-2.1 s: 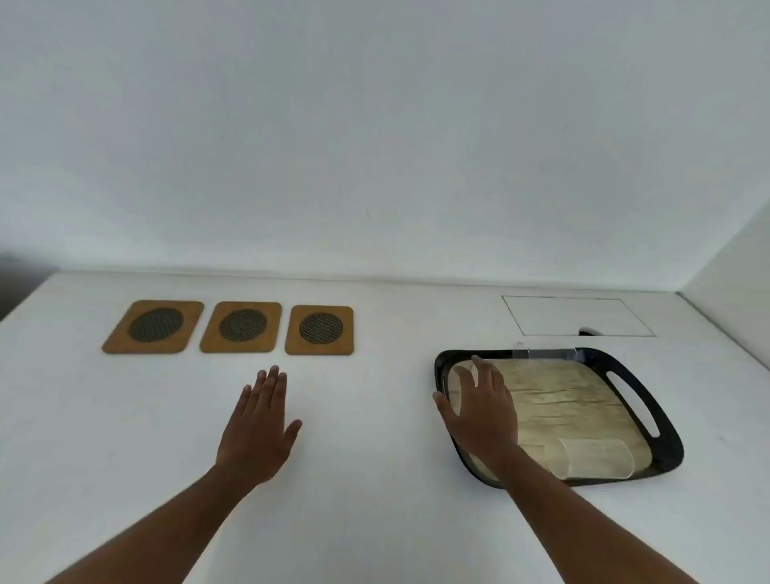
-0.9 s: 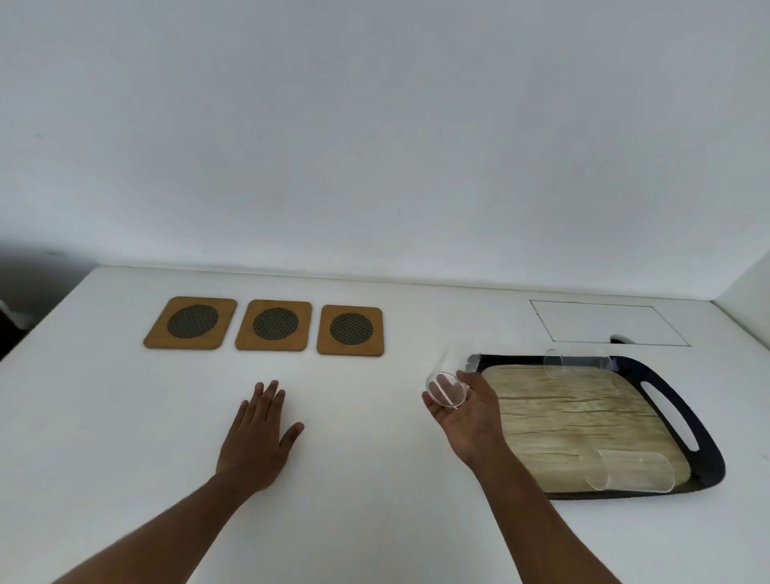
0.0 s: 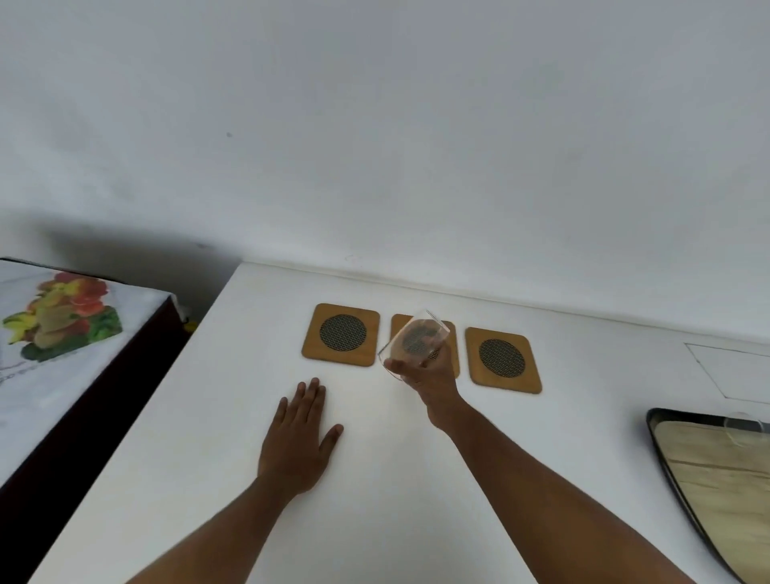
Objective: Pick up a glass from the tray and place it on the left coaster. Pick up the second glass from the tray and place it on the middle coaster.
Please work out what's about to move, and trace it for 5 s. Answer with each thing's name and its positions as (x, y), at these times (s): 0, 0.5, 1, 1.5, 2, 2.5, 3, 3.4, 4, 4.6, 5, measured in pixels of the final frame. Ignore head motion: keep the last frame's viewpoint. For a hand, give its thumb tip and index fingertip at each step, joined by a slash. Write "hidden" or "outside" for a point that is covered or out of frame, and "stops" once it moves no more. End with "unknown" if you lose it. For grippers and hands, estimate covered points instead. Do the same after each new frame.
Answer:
clear drinking glass: (413, 344) (357, 314) (346, 314) stops
clear drinking glass: (748, 431) (748, 431) (748, 431) (748, 431) (748, 431) (748, 431) (748, 431) (757, 433) (744, 434) (552, 387) (468, 355)
left hand: (337, 424)/(319, 386) (336, 420)/(319, 381) (336, 418)/(318, 380) (337, 420)/(319, 381) (367, 433)/(346, 386) (498, 460)/(477, 410) (555, 475)/(520, 428) (558, 475)/(519, 426) (560, 477)/(523, 426) (444, 438)/(420, 395) (439, 439)/(422, 398)
right hand: (383, 362)/(418, 339) (333, 342)/(369, 314) (327, 343)/(355, 315) (326, 342)/(369, 303) (420, 364)/(448, 348) (638, 415)/(642, 415) outside outside (743, 432)/(741, 447) (539, 413)/(561, 395) (451, 378)/(472, 356)

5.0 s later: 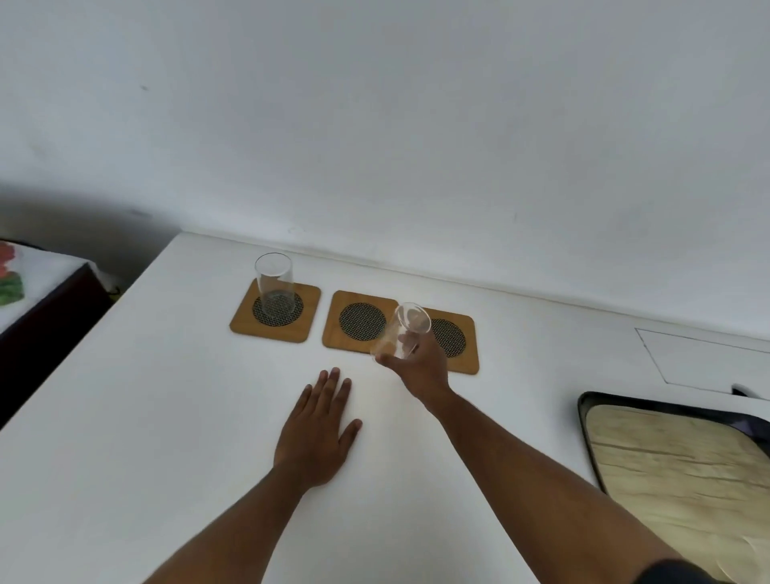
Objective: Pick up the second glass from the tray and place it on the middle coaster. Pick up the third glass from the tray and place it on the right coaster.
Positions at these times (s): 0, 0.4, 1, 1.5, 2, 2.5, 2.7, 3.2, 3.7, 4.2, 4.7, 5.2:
clear drinking glass: (402, 334) (379, 305) (367, 300) stops
clear drinking glass: (746, 559) (746, 559) (746, 559) (746, 559) (746, 559) outside outside (722, 479) (551, 418) (475, 349) (458, 311) (456, 316)
left hand: (358, 418)/(346, 375) (357, 414)/(345, 374) (358, 414)/(346, 373) (358, 416)/(345, 374) (427, 455)/(412, 406) (518, 489)/(496, 438) (517, 490)/(495, 441) (523, 488)/(503, 437) (561, 429)/(537, 429) (488, 374)/(452, 339) (473, 338)/(437, 308) (462, 346)/(438, 312)
right hand: (376, 356)/(403, 335) (355, 326)/(386, 310) (348, 321)/(376, 307) (383, 338)/(414, 325) (599, 433)/(620, 425) (699, 516)/(718, 513) (693, 513)/(710, 514) (671, 485)/(708, 480) (524, 450)/(558, 408) (496, 384)/(509, 355) (492, 372)/(510, 348) (490, 373)/(508, 350)

